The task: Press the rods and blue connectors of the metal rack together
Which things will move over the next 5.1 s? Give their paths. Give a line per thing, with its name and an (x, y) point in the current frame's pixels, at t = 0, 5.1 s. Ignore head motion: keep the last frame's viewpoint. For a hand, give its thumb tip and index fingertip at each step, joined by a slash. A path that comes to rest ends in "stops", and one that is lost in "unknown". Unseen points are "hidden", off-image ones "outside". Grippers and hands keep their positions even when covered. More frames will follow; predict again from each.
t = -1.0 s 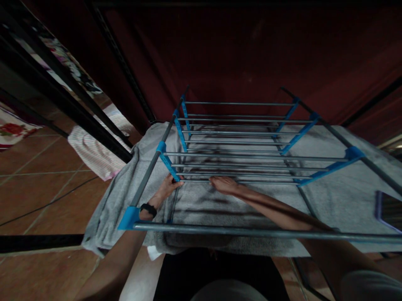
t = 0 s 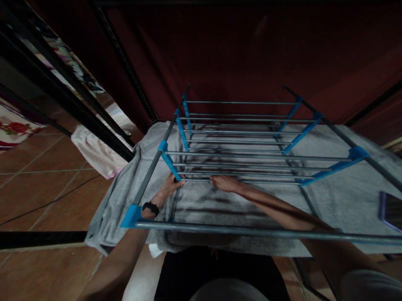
right hand: (212, 184)/(211, 184) (286, 215)/(273, 206)

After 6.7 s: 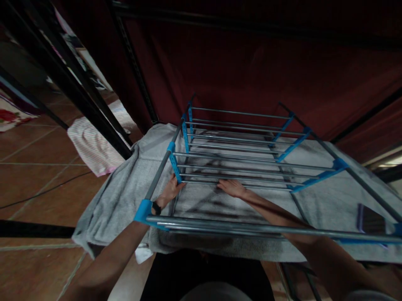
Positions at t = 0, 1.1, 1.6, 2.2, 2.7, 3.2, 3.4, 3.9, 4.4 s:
metal rack with blue connectors: (235, 164) (236, 166) (247, 167) (238, 170) (249, 174) (258, 167) (259, 166) stops
right hand: (219, 186)/(220, 187) (294, 229)/(283, 221) (308, 248)/(294, 236) (296, 234)/(289, 224) (302, 232)/(297, 221) (308, 230)/(303, 220) (312, 232)/(306, 221) (372, 243)/(376, 233) (361, 236)/(356, 228)

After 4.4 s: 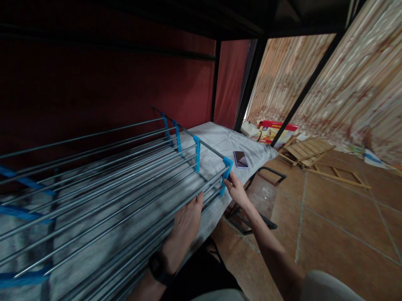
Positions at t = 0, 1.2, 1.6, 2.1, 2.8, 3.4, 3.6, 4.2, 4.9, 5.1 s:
left hand: (195, 207)/(202, 194) (226, 183)/(220, 176) (223, 182)/(218, 180) (222, 182)/(219, 179) (223, 183)/(219, 182) (222, 183)/(219, 183) (222, 183)/(219, 182) (222, 185)/(219, 182) (220, 187)/(217, 185) (220, 186)/(217, 186)

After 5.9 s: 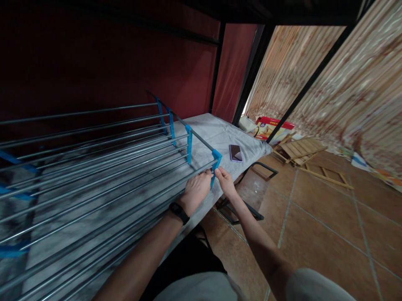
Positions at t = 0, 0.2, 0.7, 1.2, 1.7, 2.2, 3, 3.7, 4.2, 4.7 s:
metal rack with blue connectors: (127, 168) (127, 168) (128, 169) (110, 183) (106, 183) (106, 183) (109, 171) (117, 165) stops
left hand: (211, 176)/(208, 176) (212, 175)/(208, 175) (195, 189)/(191, 187) (199, 206)/(206, 195) outside/(99, 298) outside (153, 152)/(155, 147) (181, 137)/(184, 136) (182, 138)/(185, 138) (183, 139)/(185, 140)
right hand: (216, 170)/(212, 174) (216, 170)/(212, 175) (217, 170)/(209, 171) (217, 172)/(212, 169) (212, 201)/(214, 198) (220, 143)/(219, 140) (184, 128)/(187, 134) stops

